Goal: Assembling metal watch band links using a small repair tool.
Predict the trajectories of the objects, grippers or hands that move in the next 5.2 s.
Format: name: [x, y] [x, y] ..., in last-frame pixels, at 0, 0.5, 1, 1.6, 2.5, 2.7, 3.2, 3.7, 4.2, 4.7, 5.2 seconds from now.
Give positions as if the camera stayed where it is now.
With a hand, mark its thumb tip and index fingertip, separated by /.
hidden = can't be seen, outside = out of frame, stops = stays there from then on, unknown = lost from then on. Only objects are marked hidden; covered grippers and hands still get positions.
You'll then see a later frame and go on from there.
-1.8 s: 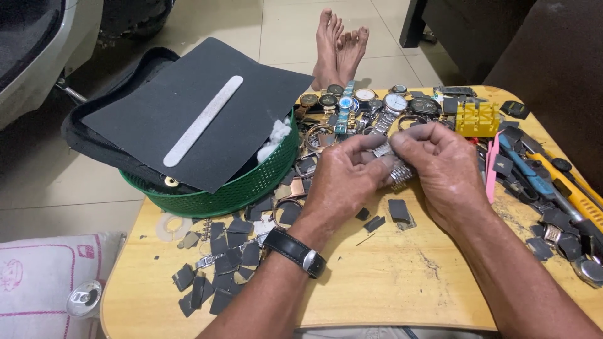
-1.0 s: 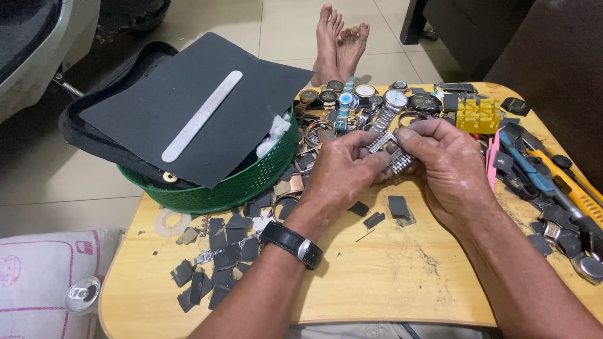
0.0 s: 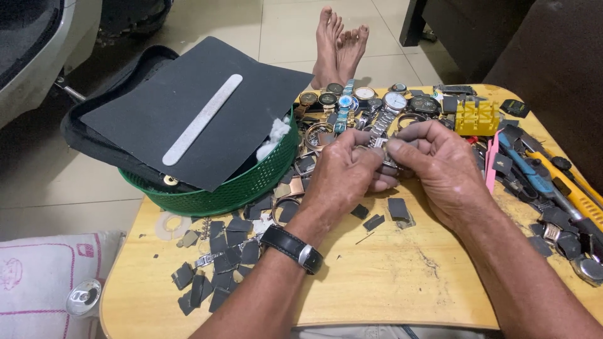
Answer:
silver square watch with metal link band: [384, 153] [387, 153] [382, 143] [381, 141] [380, 142] [386, 153] [390, 162] [393, 168] stops
left hand: [377, 154]/[373, 136] [378, 154]/[371, 139] [367, 147]/[363, 134] [368, 144]/[361, 131] [370, 147]/[370, 133] [376, 150]/[377, 134] [371, 153]/[369, 131] [372, 150]/[368, 129] [369, 146]/[366, 127] [375, 155]/[374, 131] [372, 155]/[374, 134]
right hand: [399, 148]/[401, 134] [405, 140]/[405, 129] [397, 152]/[399, 126] [394, 150]/[397, 124] [390, 147]/[391, 133] [397, 135]/[395, 129] [391, 142]/[390, 143] [384, 129]/[388, 150] [386, 135]/[381, 152] [390, 134]/[385, 152] [390, 130]/[390, 158]

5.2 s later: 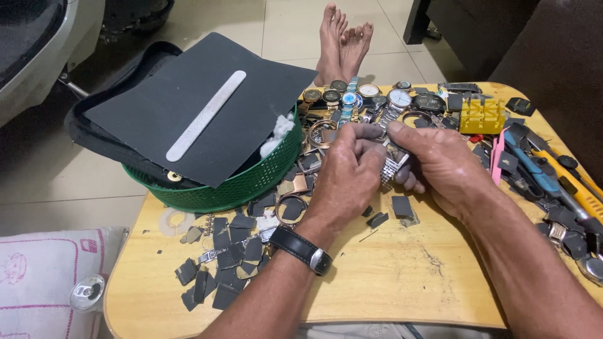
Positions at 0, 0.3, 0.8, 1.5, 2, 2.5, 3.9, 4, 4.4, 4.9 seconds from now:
silver square watch with metal link band: [393, 165] [395, 157] [404, 149] [399, 155] [405, 155] [393, 160] [398, 162] [402, 165] [403, 161] [399, 176]
left hand: [376, 152]/[377, 131] [378, 143]/[370, 129] [390, 150]/[375, 131] [389, 156]/[383, 130] [393, 158]/[382, 132] [379, 148]/[368, 131] [391, 146]/[371, 130] [391, 151]/[376, 134] [409, 159]/[380, 129] [391, 167]/[370, 123]
right hand: [394, 127]/[393, 155] [401, 133]/[397, 153] [418, 123]/[409, 141] [406, 140]/[399, 148] [408, 131]/[395, 143] [395, 136]/[394, 163] [403, 137]/[403, 148] [404, 133]/[405, 145] [406, 128]/[410, 148] [384, 137]/[394, 153]

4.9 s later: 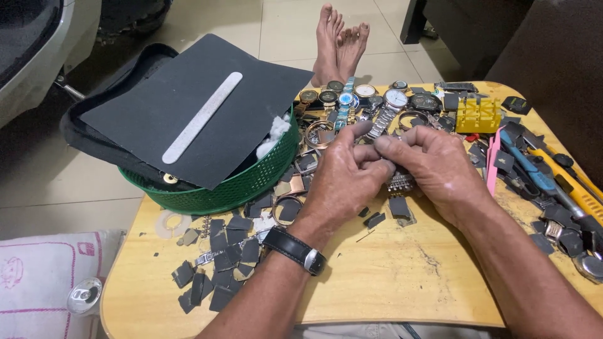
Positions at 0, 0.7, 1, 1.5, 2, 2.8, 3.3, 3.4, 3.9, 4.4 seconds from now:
silver square watch with metal link band: [398, 177] [390, 172] [390, 170] [389, 173] [392, 173] [386, 160] [388, 161] [388, 162] [389, 162] [384, 171]
left hand: [389, 168]/[368, 124] [378, 164]/[353, 120] [378, 161]/[353, 119] [380, 151]/[362, 122] [382, 163]/[365, 122] [374, 155]/[361, 122] [375, 157]/[365, 127] [376, 157]/[366, 128] [378, 157]/[366, 126] [377, 156]/[370, 125]
right hand: [383, 138]/[392, 153] [389, 138]/[393, 146] [391, 137]/[395, 147] [384, 142]/[396, 131] [391, 145]/[400, 134] [432, 129]/[436, 127] [423, 133]/[436, 129] [421, 134]/[436, 132] [454, 115]/[456, 114] [393, 150]/[394, 147]

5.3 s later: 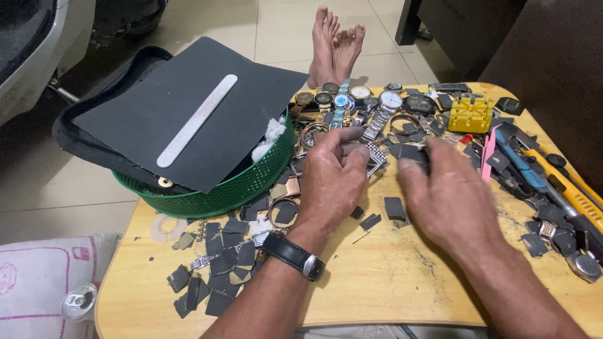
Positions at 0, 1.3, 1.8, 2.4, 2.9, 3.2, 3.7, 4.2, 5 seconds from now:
thin metal rod tool with pale tip: [449, 201] [449, 201] [449, 201] [442, 183] [438, 172] [436, 167] [433, 168] [483, 160] [457, 150]
small dark sandpaper piece: hidden [452, 142] [461, 138] [397, 155] [372, 141] [372, 141] [372, 142] [375, 145] [388, 191]
left hand: [363, 154]/[361, 132] [364, 154]/[363, 133] [365, 158]/[365, 136] [382, 160]/[386, 163] [364, 150]/[366, 149] [363, 151]/[364, 148] [364, 151]/[365, 149] [365, 153]/[366, 149] [360, 164]/[370, 151]
right hand: [406, 165]/[432, 143] [459, 154]/[472, 137] [465, 145]/[481, 137] [419, 159]/[426, 137] [442, 169]/[447, 157] [446, 176]/[453, 159] [444, 172]/[454, 160] [495, 145]/[507, 136] [429, 148]/[457, 156]

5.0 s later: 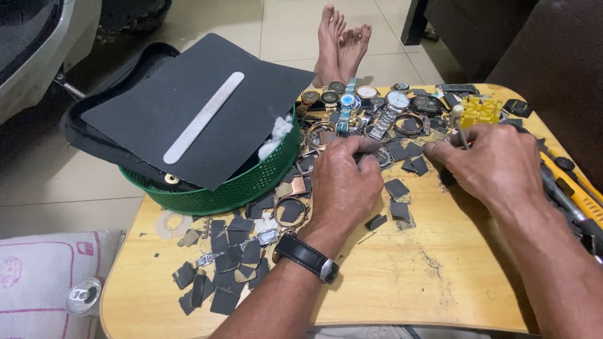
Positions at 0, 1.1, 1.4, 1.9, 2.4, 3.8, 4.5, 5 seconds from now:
silver square watch with metal link band: [383, 158] [398, 167] [392, 172] [383, 155] [384, 159] [378, 161] stops
thin metal rod tool with pale tip: [467, 151] [438, 192] [433, 196] [460, 178] [426, 164] [407, 169] [406, 169] [422, 154]
left hand: [367, 163]/[378, 150] [391, 157]/[391, 139] [390, 163]/[390, 138] [373, 146]/[369, 122] [382, 178]/[387, 164] [367, 187]/[373, 187] [370, 185]/[374, 186] [371, 185]/[375, 184]
right hand: [437, 148]/[464, 157] [408, 167]/[411, 152] [399, 180]/[402, 163] [437, 143]/[445, 137] [426, 178]/[422, 164] [416, 183]/[412, 174] [415, 182]/[409, 177] [427, 168]/[423, 164]

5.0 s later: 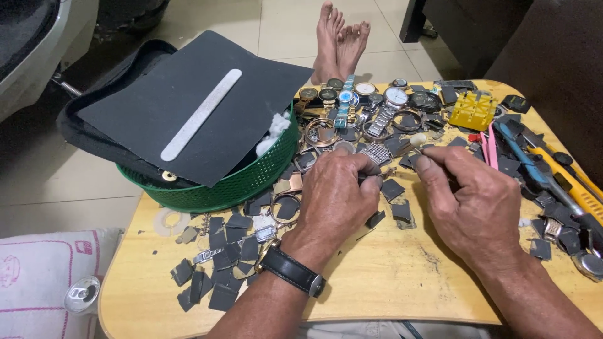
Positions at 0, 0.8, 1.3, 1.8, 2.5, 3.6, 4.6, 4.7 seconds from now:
thin metal rod tool with pale tip: [421, 151] [425, 149] [415, 157] [407, 166] [424, 149] [411, 158] [414, 158] [421, 151]
right hand: [426, 164]/[422, 160] [427, 162]/[424, 158] [425, 171]/[417, 173] [414, 175]/[412, 183] [429, 161]/[425, 157] [422, 163]/[431, 178] [423, 162]/[429, 176] [429, 157]/[432, 170]

